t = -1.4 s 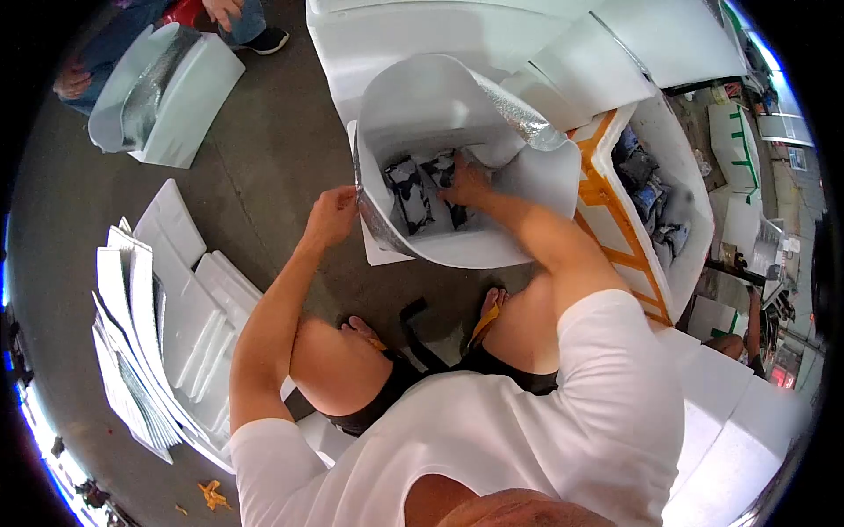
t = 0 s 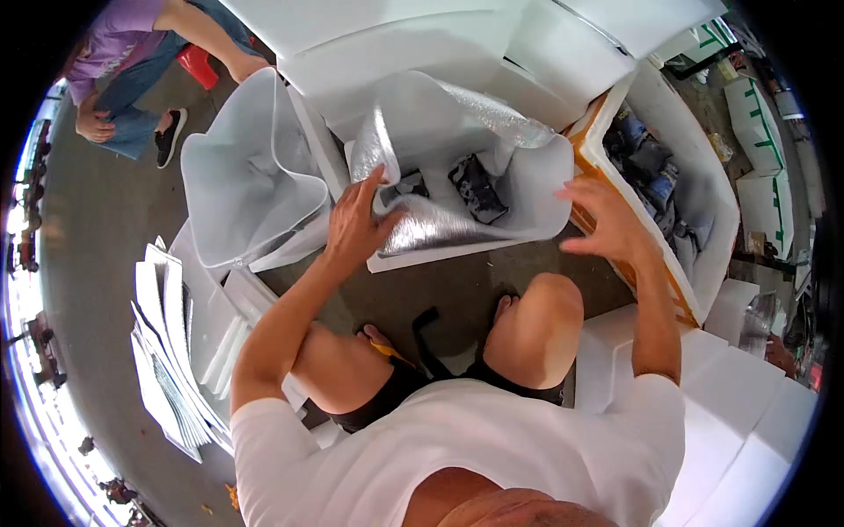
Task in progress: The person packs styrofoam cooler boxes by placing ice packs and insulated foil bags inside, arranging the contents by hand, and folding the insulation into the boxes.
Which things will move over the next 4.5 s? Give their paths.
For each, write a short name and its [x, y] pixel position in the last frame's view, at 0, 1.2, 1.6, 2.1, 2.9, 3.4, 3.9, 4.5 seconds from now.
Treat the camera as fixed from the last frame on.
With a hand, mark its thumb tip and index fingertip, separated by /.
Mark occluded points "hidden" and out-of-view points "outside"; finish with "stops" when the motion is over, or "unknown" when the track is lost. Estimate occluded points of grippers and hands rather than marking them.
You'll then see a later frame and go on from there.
silver insulated foil bag: [459, 169] [427, 177] [430, 188] [453, 189] [443, 191] [449, 193] [449, 189] [443, 196]
left hand: [407, 230]/[378, 167] [454, 220]/[447, 210] [390, 192]/[369, 151] [440, 219]/[460, 200] [439, 221]/[441, 210] [450, 217]/[446, 202] [431, 210]/[441, 188] [436, 201]/[433, 176]
right hand: [570, 238]/[564, 195] [480, 212]/[456, 207] [467, 222]/[459, 215] [511, 167]/[498, 148] [471, 203]/[456, 188] [457, 200]/[451, 188] [505, 193]/[502, 171] [447, 198]/[441, 184]

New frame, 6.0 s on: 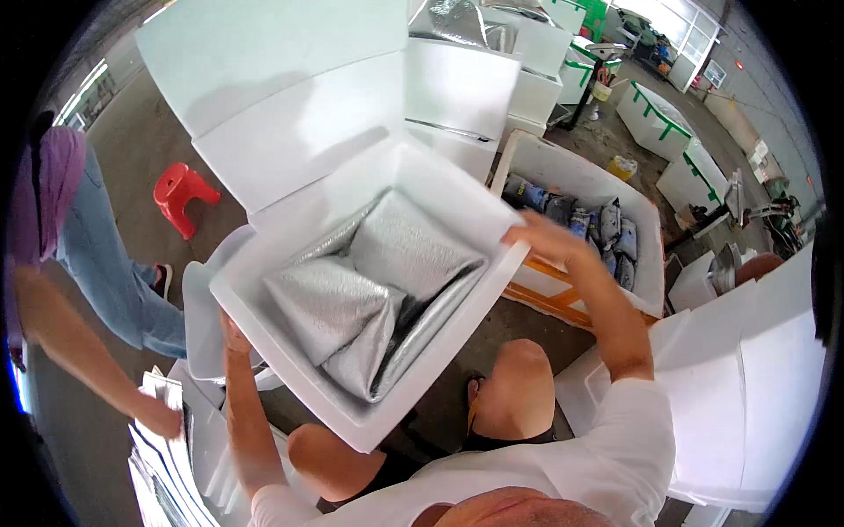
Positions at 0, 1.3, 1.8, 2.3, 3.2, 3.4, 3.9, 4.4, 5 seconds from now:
white styrofoam box: [372, 287] [657, 105] [561, 51] [492, 29] hidden hidden hidden hidden hidden
white styrofoam box: [237, 329] [237, 329] [237, 329] [237, 329] [272, 348] [275, 354] [295, 409] [393, 345] [393, 345]
silver insulated foil bag: [211, 310] [211, 310] [211, 310] [213, 315] [218, 327] [220, 338] [226, 380] [349, 315] [387, 304]
left hand: [241, 314]/[230, 271] [645, 54]/outside unknown
right hand: [505, 238]/[498, 230] [687, 96]/[680, 80] unknown

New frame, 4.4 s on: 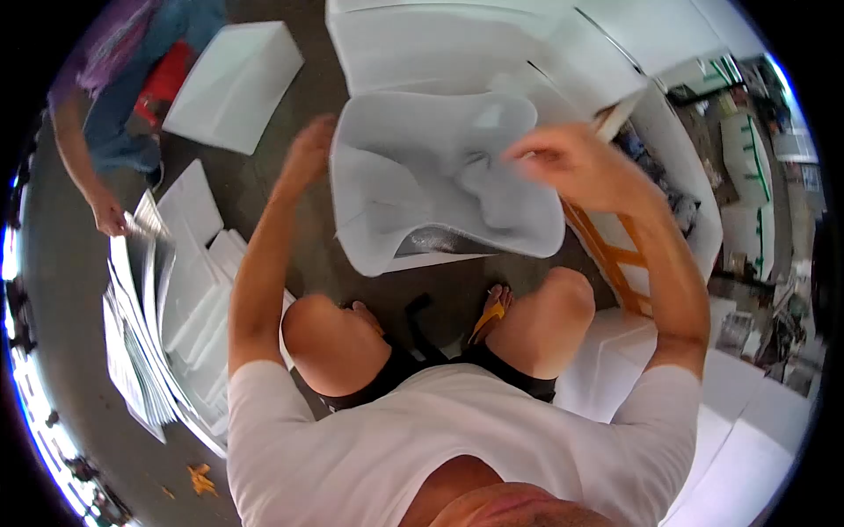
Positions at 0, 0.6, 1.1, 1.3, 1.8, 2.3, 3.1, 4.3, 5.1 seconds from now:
white styrofoam box: [435, 231] [435, 231] [435, 231] [435, 231] [435, 231] [435, 212] [447, 206] [452, 208] [446, 196]
silver insulated foil bag: [446, 178] [452, 171] [448, 189] [464, 184] stops
dark blue ice pack: hidden hidden [702, 209] [702, 209] [686, 208] [709, 201] [438, 175] [423, 198] [423, 198]
dark blue ice pack: hidden hidden [655, 198] [655, 198] [655, 198] [655, 198] [655, 198] [655, 198] [682, 192]
left hand: [337, 137]/[339, 119] [414, 209]/[411, 201] [459, 194]/[455, 186] [489, 161]/[491, 152] [289, 163]/[285, 160] [298, 176]/[301, 177] [378, 194]/[377, 189] [355, 207]/[356, 197] [381, 205]/[382, 191]
right hand: [527, 166]/[518, 160] [498, 200]/[495, 192] [563, 177]/[545, 170] [659, 180]/[664, 173] [676, 207]/[689, 224] [705, 200]/[700, 197] [428, 197]/[455, 179] [659, 206]/[675, 214] [692, 193]/[683, 191]

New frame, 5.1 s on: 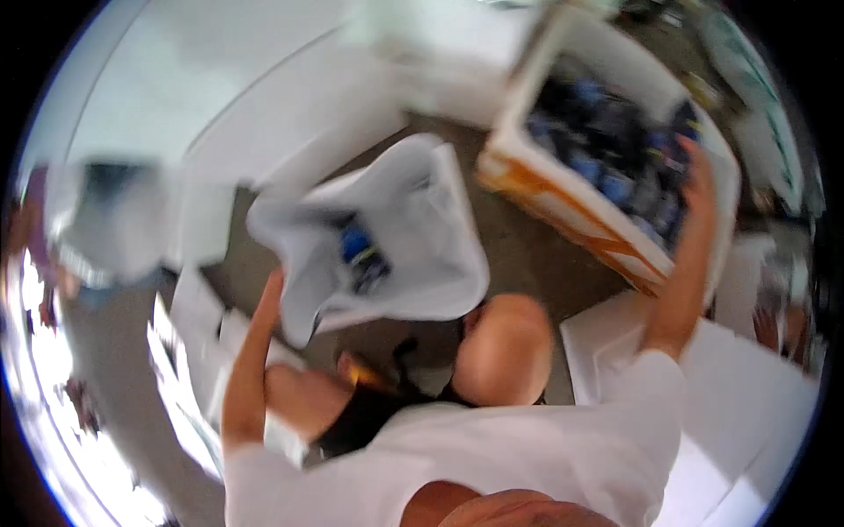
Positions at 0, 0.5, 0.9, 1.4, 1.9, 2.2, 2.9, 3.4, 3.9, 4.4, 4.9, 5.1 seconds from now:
silver insulated foil bag: [369, 240] [369, 240] [371, 243] [373, 243] [374, 243] [374, 243] [374, 243] [374, 243] [373, 237] [382, 222] [391, 230] [367, 244]
dark blue ice pack: [675, 142] [371, 259] [405, 237] [433, 227] [422, 249] [424, 238] [417, 237] stops
left hand: [309, 284]/[311, 267] [310, 268]/[306, 248] [308, 270]/[303, 253] [317, 270]/[308, 249] [293, 245]/[296, 236] [308, 271]/[310, 261] [279, 249]/[278, 230] [261, 278]/[244, 235] [344, 289]/[346, 270] [363, 227]/[364, 223] [362, 261]/[370, 255] [340, 312]/[347, 291]
right hand: [687, 142]/[676, 141] [361, 278]/[387, 242] [401, 258]/[412, 219] [429, 242]/[424, 223] [385, 252]/[378, 230] [395, 250]/[388, 232] [364, 245]/[362, 223] [535, 257]/[531, 201] [435, 259]/[435, 231] [421, 252]/[429, 211] [436, 224]/[460, 181] [429, 198]/[455, 143]

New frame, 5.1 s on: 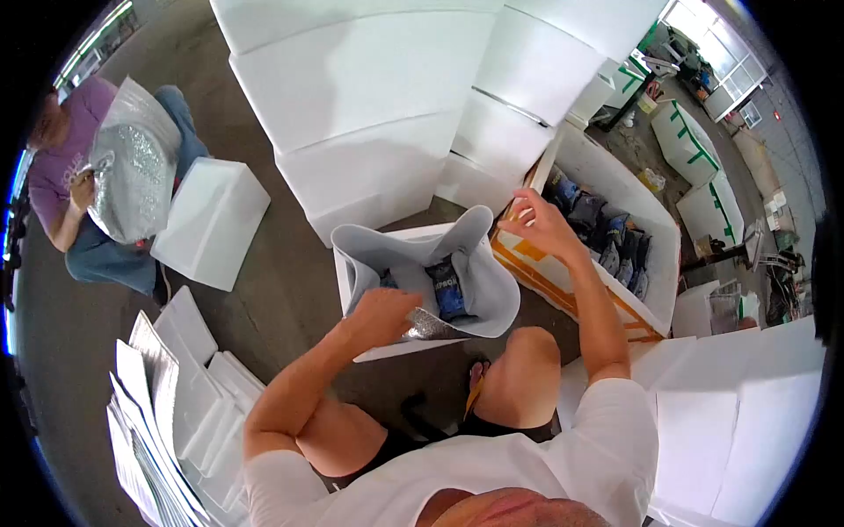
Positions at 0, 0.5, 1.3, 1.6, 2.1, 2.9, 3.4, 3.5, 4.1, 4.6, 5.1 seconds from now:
left hand: [408, 324]/[416, 306] [393, 276]/[394, 264] [362, 306]/[347, 301] [358, 279]/[338, 259] [355, 276]/[332, 258] [354, 275]/[331, 257] [403, 279]/[414, 252] [411, 314]/[428, 292] [415, 318]/[409, 317] [414, 328]/[414, 306] [394, 346]/[398, 337]
right hand: [503, 229]/[514, 200] [438, 228]/[442, 223] [403, 317]/[379, 278] [410, 326]/[393, 294] [437, 327]/[442, 308] [421, 317]/[434, 291] [414, 315]/[422, 296] [428, 316]/[434, 311] [418, 304]/[413, 293] [428, 316]/[420, 303] [407, 323]/[409, 308]

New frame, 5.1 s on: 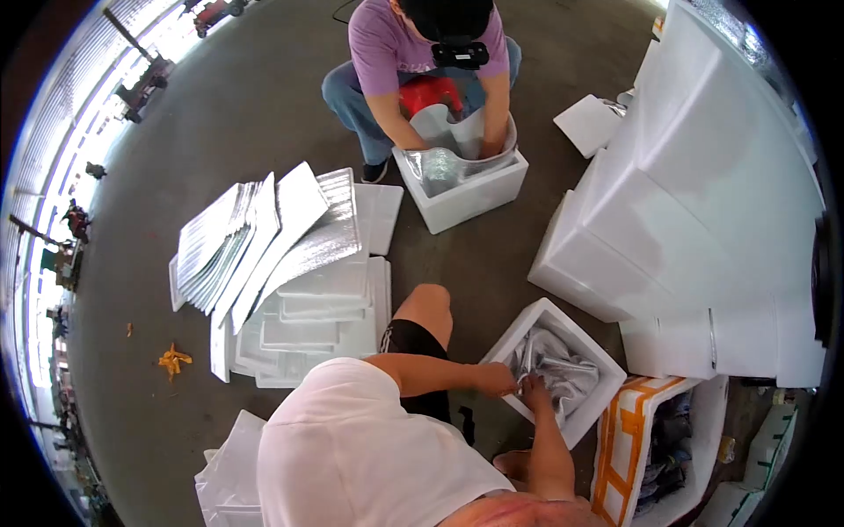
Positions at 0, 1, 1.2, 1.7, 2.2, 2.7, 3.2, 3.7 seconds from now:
right hand: [522, 381]/[531, 373] [522, 385]/[532, 378] [518, 391]/[531, 380] [580, 402]/[594, 388] [571, 408]/[586, 394] [570, 402]/[583, 389] stops

